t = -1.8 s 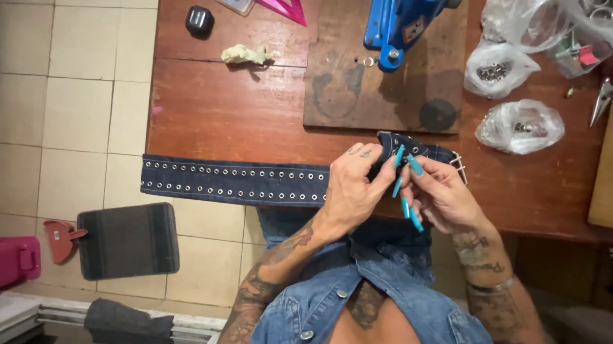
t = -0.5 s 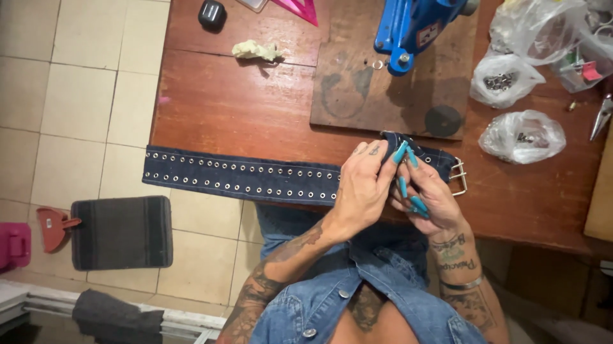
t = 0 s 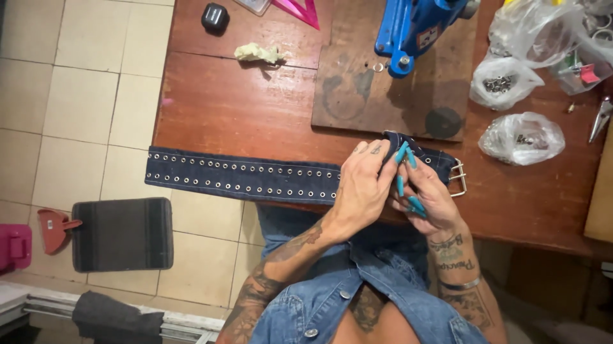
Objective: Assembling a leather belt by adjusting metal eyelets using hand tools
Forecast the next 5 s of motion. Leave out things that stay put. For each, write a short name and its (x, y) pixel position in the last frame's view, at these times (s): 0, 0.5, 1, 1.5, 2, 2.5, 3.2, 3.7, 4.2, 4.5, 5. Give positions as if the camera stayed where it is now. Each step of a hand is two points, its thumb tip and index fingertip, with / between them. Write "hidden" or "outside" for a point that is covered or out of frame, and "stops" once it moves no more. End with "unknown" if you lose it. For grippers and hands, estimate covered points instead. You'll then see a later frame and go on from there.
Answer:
left hand: (400, 153)/(394, 162) (401, 152)/(396, 160) (394, 157)/(392, 156) (395, 141)/(397, 151) (391, 137)/(390, 160) (386, 140)/(383, 162) (394, 145)/(385, 167) (392, 144)/(388, 159) (391, 143)/(388, 162) (390, 139)/(387, 159) (388, 145)/(382, 162)
right hand: (407, 160)/(400, 179) (406, 159)/(398, 176) (401, 161)/(392, 172) (400, 156)/(390, 170) (398, 150)/(389, 169) (393, 154)/(390, 150) (406, 143)/(397, 152) (404, 148)/(397, 161) (402, 151)/(395, 156) (401, 152)/(396, 159) (392, 152)/(386, 164)

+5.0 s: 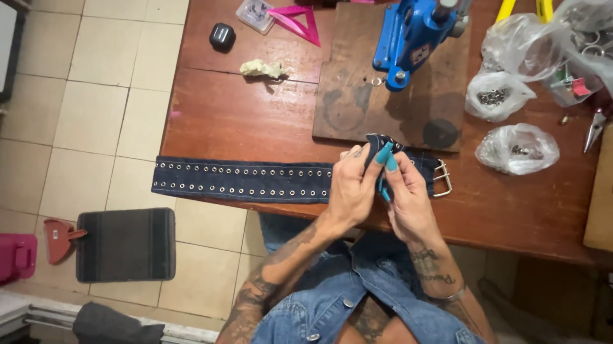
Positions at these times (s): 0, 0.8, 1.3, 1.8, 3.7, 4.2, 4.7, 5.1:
denim belt with eyelets and buckle: (326, 183) (363, 127) (372, 85) (375, 74) (371, 77) (367, 76) (374, 78) (367, 74)
metal lever of the blue hand press: hidden outside outside outside hidden (466, 11) (435, 104) (484, 13)
left hand: (383, 152)/(378, 168) (395, 108)/(388, 119) (387, 63)/(389, 74) (388, 51)/(372, 63) (399, 89)/(401, 67) (394, 87)/(398, 66) stops
right hand: (389, 160)/(383, 171) (419, 114)/(416, 117) (438, 66)/(435, 75) (438, 57)/(440, 56) unknown

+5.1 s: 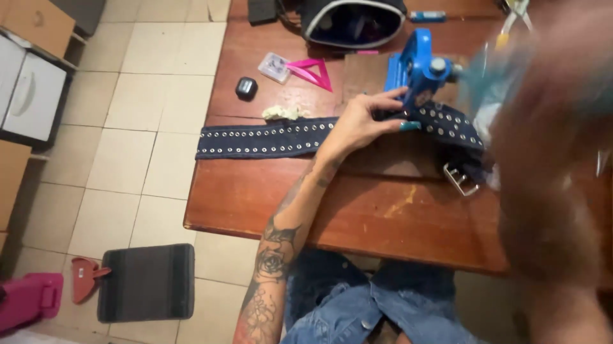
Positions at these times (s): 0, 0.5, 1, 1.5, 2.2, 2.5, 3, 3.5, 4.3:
denim belt with eyelets and buckle: (381, 116) (380, 120) (371, 120) (377, 204) (388, 206) (408, 206) (395, 206) stops
metal lever of the blue hand press: (479, 76) (470, 40) (470, 40) (470, 40) (470, 40) (470, 40) hidden hidden hidden
left hand: (405, 128)/(408, 106) (385, 137)/(385, 89) (384, 128)/(374, 123) (370, 203)/(344, 197) (356, 205)/(350, 184) (394, 229)/(402, 205) (392, 229)/(400, 200) (389, 224)/(392, 197) (416, 219)/(420, 201)
right hand: (507, 112)/(497, 147) (458, 59)/(450, 62) (444, 114)/(460, 129) (511, 260)/(494, 233) (564, 213)/(576, 184) (528, 147)/(530, 131) (507, 131)/(502, 116) (554, 108)/(554, 111) (487, 222)/(487, 222)

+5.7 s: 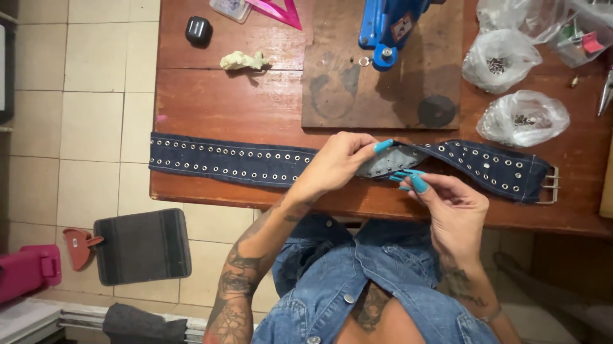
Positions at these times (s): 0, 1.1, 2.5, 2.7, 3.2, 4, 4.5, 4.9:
denim belt with eyelets and buckle: (369, 161) (383, 175) (394, 187) (392, 182) (396, 176) (397, 177) (391, 175) (388, 176)
left hand: (378, 147)/(382, 156) (394, 149)/(405, 154) (402, 156)/(415, 154) (400, 155)/(413, 157) (403, 152)/(413, 158) (403, 154)/(412, 162) (395, 154)/(407, 160) (396, 150)/(407, 156)
right hand: (414, 181)/(420, 171) (414, 156)/(418, 153) (415, 163)/(418, 160) (412, 160)/(421, 155) (439, 159)/(447, 153) (426, 156)/(423, 164) (418, 154)/(415, 160) (417, 151)/(414, 159)

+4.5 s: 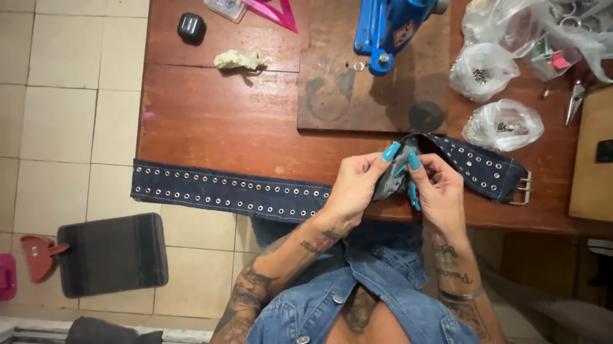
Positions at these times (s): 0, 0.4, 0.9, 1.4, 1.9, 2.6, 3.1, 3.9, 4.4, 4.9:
left hand: (389, 159)/(400, 165) (392, 154)/(402, 160) (390, 150)/(399, 161) (395, 148)/(403, 140) (393, 152)/(401, 143) (390, 153)/(398, 146) (392, 155)/(401, 145) (390, 153)/(399, 143) (391, 150)/(400, 142) (388, 148)/(397, 143)
right hand: (411, 159)/(408, 164) (411, 156)/(407, 163) (405, 157)/(408, 163) (411, 164)/(406, 160) (410, 161)/(408, 161) (408, 162)/(408, 159) (411, 159)/(413, 155) (409, 159)/(422, 142) (406, 156)/(413, 152) (412, 156)/(411, 152)

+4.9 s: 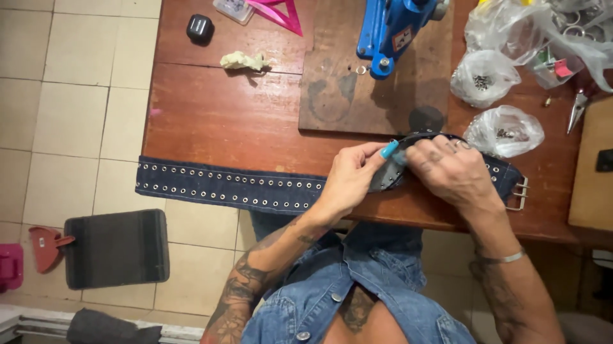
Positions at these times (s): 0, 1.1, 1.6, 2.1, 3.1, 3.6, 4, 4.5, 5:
denim belt with eyelets and buckle: (384, 176) (388, 171) (387, 169) (387, 171) (388, 176) (386, 175) (389, 173) (387, 168) (382, 162)
small metal rivet: hidden (435, 177) (433, 179) (422, 174) hidden hidden hidden hidden hidden
left hand: (388, 148)/(397, 144) (392, 144)/(400, 140) (391, 143)/(399, 140) (388, 146)/(395, 146) (391, 153)/(397, 143) (392, 151)/(395, 141) (390, 150)/(394, 141) (394, 155)/(404, 140) (405, 156)/(400, 137)
right hand: (411, 158)/(411, 154) (444, 177)/(446, 172) (442, 182)/(445, 177) (427, 171)/(424, 176) (408, 153)/(402, 167) (407, 148)/(409, 162) (413, 148)/(441, 148) (406, 150)/(445, 150) (409, 147)/(446, 150)

